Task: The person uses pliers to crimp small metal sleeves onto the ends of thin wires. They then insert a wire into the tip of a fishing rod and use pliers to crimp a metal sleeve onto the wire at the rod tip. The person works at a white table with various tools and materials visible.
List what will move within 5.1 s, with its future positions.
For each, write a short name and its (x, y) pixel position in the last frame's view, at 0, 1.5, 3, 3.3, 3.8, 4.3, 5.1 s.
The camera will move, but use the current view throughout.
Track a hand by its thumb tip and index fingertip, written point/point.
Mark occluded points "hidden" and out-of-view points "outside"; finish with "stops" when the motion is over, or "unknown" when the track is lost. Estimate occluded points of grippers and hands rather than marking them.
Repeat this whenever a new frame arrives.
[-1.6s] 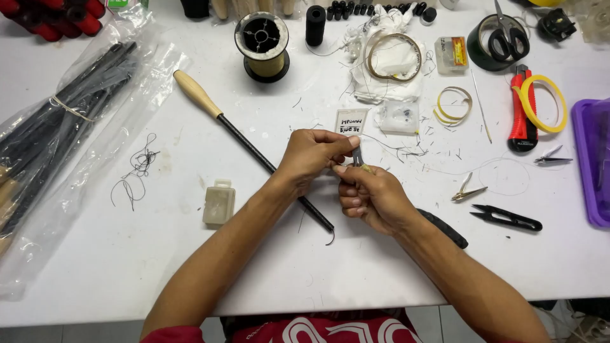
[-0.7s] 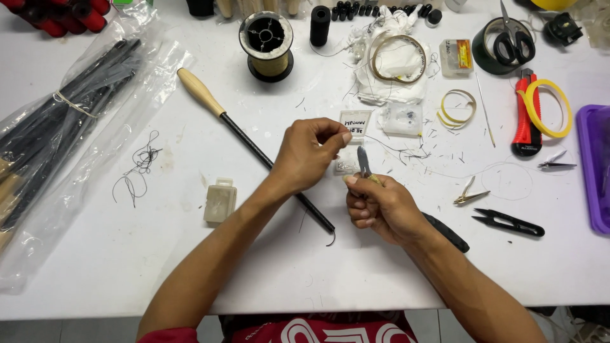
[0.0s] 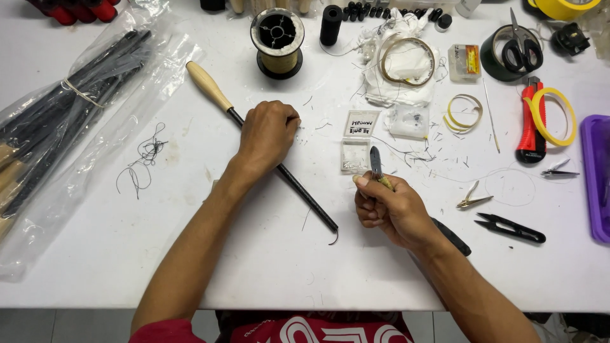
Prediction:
small yellow-handled pliers: (378, 171) (393, 175) (382, 187) (372, 195) stops
left hand: (290, 121)/(295, 118) (360, 157)/(356, 161) (355, 176)/(338, 150) (355, 183)/(337, 161) (355, 182)/(340, 161) (362, 185)/(344, 157) (361, 183)/(346, 159)
right hand: (358, 178)/(363, 193) (366, 177)/(356, 167) (364, 187)/(346, 186) (360, 193)/(342, 200) (359, 198)/(344, 208) (362, 193)/(353, 216) (362, 195)/(351, 216)

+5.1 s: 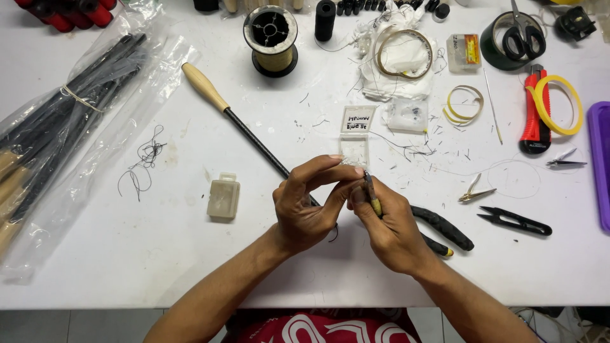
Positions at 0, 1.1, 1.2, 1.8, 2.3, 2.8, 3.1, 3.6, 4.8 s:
small yellow-handled pliers: (372, 192) (371, 192) (372, 192) (373, 189) (365, 172) (365, 168) (366, 163) (369, 161) (377, 164)
left hand: (357, 180)/(340, 155) (356, 180)/(339, 156) (357, 180)/(340, 156) (363, 170)/(365, 164) (363, 149)/(364, 150) (364, 145)/(364, 146) (366, 141)/(362, 145) (368, 138)/(362, 143) (289, 121)/(293, 120)
right hand: (359, 191)/(348, 212) (360, 190)/(351, 212) (359, 190)/(352, 212) (345, 197)/(357, 220) (336, 180)/(350, 197) (335, 180)/(352, 189) (337, 172)/(349, 180) (343, 168)/(352, 176) (351, 173)/(358, 185)

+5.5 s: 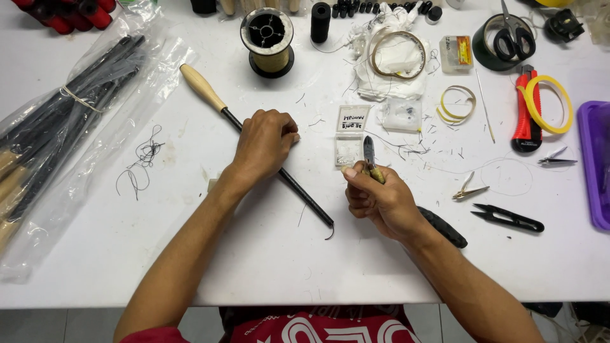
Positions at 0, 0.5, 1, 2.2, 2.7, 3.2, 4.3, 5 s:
small yellow-handled pliers: (371, 162) (374, 163) (381, 170) (383, 170) (377, 176) (352, 194) stops
left hand: (291, 135)/(294, 133) (312, 133)/(311, 137) (340, 154)/(341, 159) (345, 184)/(348, 173) (338, 175)/(339, 170) (337, 179)/(338, 178) (338, 180)/(329, 154) (342, 180)/(319, 155)
right hand: (345, 172)/(351, 183) (346, 169)/(347, 180) (349, 171)/(342, 167) (356, 185)/(350, 184) (353, 181)/(339, 179) (336, 198)/(323, 202) (344, 192)/(339, 214) (343, 192)/(333, 210)

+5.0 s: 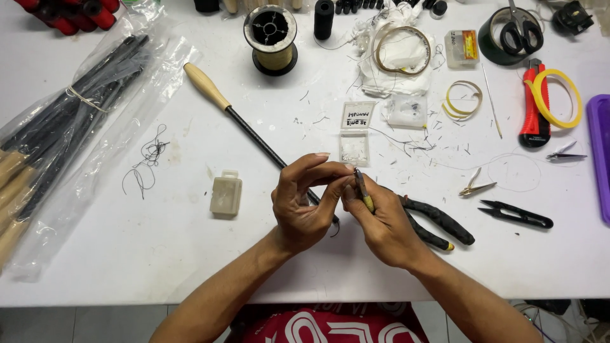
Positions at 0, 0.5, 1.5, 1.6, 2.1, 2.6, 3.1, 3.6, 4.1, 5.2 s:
small yellow-handled pliers: (363, 191) (362, 191) (363, 193) (363, 193) (368, 194) (367, 188) (362, 170) (362, 165) (365, 160) (376, 156)
left hand: (349, 176)/(326, 152) (347, 177)/(322, 156) (348, 179)/(321, 159) (349, 180)/(321, 160) (352, 182)/(324, 160) (355, 170)/(356, 163) (362, 145)/(361, 150) (361, 137)/(360, 140) (362, 133)/(356, 140) (346, 130)/(348, 139)
right hand: (350, 189)/(339, 207) (350, 192)/(339, 206) (351, 195)/(347, 213) (352, 194)/(348, 213) (351, 189)/(350, 213) (337, 198)/(351, 216) (332, 182)/(348, 196) (328, 179)/(353, 189) (337, 166)/(351, 175) (351, 162)/(364, 176)

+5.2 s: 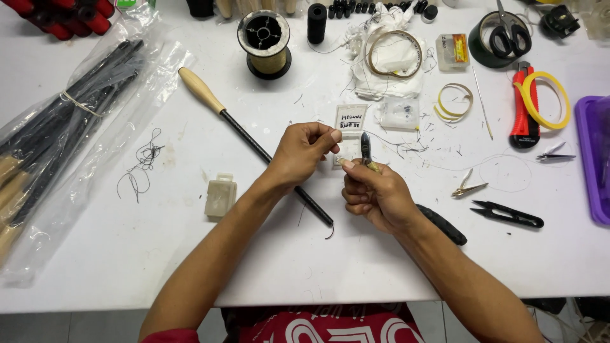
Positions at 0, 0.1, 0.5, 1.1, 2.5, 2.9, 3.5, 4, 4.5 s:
small yellow-handled pliers: (368, 157) (373, 157) (381, 156) (379, 157) (384, 165) (380, 166) (381, 172) (358, 185) (353, 189)
left hand: (339, 132)/(341, 141) (341, 131)/(343, 143) (307, 115)/(309, 127) (282, 113)/(279, 121) (347, 150)/(344, 156) (342, 158)/(341, 159) (342, 180)/(343, 152) (337, 172)/(316, 145) (338, 174)/(317, 153)
right hand: (344, 164)/(356, 176) (348, 162)/(360, 175) (356, 159)/(366, 175) (354, 163)/(362, 177) (354, 168)/(347, 160) (351, 167)/(344, 165) (353, 181)/(346, 181) (341, 186)/(324, 192) (340, 188)/(324, 197)

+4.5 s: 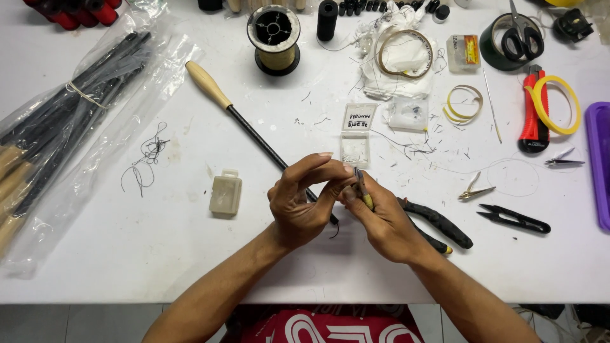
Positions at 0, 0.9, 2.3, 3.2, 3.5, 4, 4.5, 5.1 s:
small yellow-handled pliers: (363, 190) (369, 191) (366, 191) (370, 193) (363, 191) (365, 182) (364, 167) (366, 161)
left hand: (349, 175)/(330, 152) (354, 178)/(336, 152) (354, 178)/(329, 158) (358, 176)/(344, 147) (356, 168)/(360, 162) (361, 159)/(364, 159) (365, 143)/(364, 144) (366, 138)/(359, 143)
right hand: (350, 189)/(333, 196) (357, 185)/(348, 209) (352, 187)/(344, 207) (345, 189)/(352, 214) (334, 200)/(352, 219) (332, 192)/(357, 207) (334, 177)/(358, 187) (340, 165)/(354, 176)

